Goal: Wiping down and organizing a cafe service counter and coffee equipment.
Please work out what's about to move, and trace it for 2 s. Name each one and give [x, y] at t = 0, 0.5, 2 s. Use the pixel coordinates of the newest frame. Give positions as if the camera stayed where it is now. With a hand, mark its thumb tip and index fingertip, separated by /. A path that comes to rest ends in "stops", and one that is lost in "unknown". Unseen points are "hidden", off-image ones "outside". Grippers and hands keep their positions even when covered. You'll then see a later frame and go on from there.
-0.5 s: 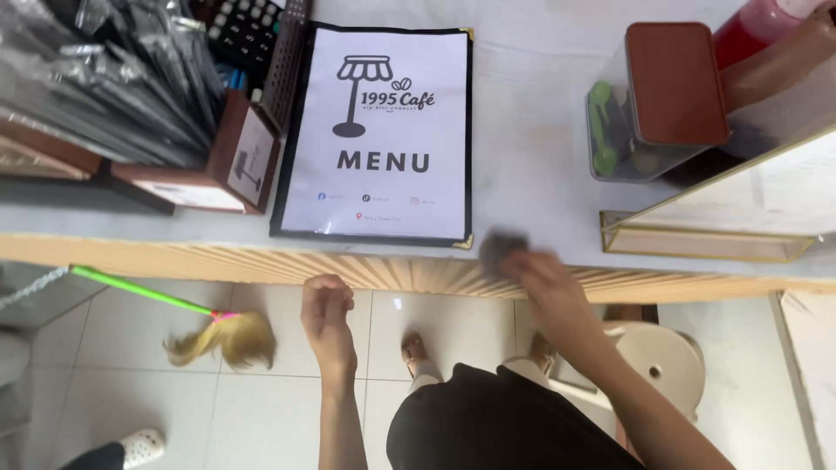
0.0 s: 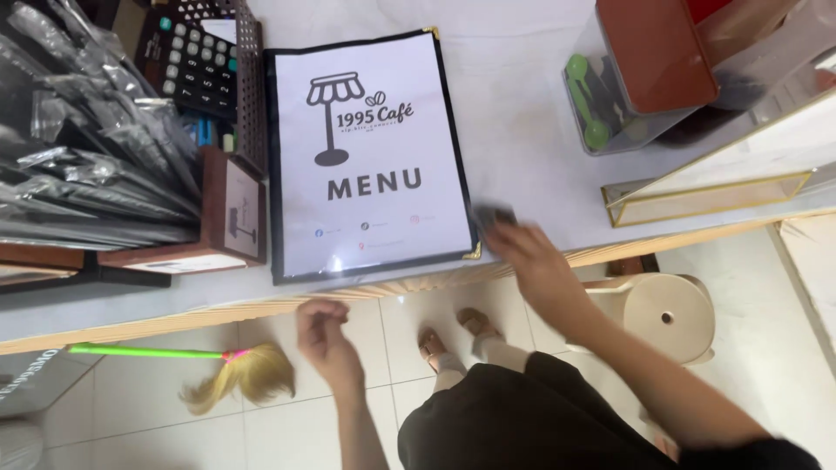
small dark gray cleaning cloth: [495, 219] [541, 204] [560, 221]
left hand: [332, 312]/[333, 307] [387, 273]/[395, 273] [380, 354]/[387, 349]
right hand: [522, 251]/[495, 226] [541, 245]/[526, 223] [587, 234]/[564, 221]

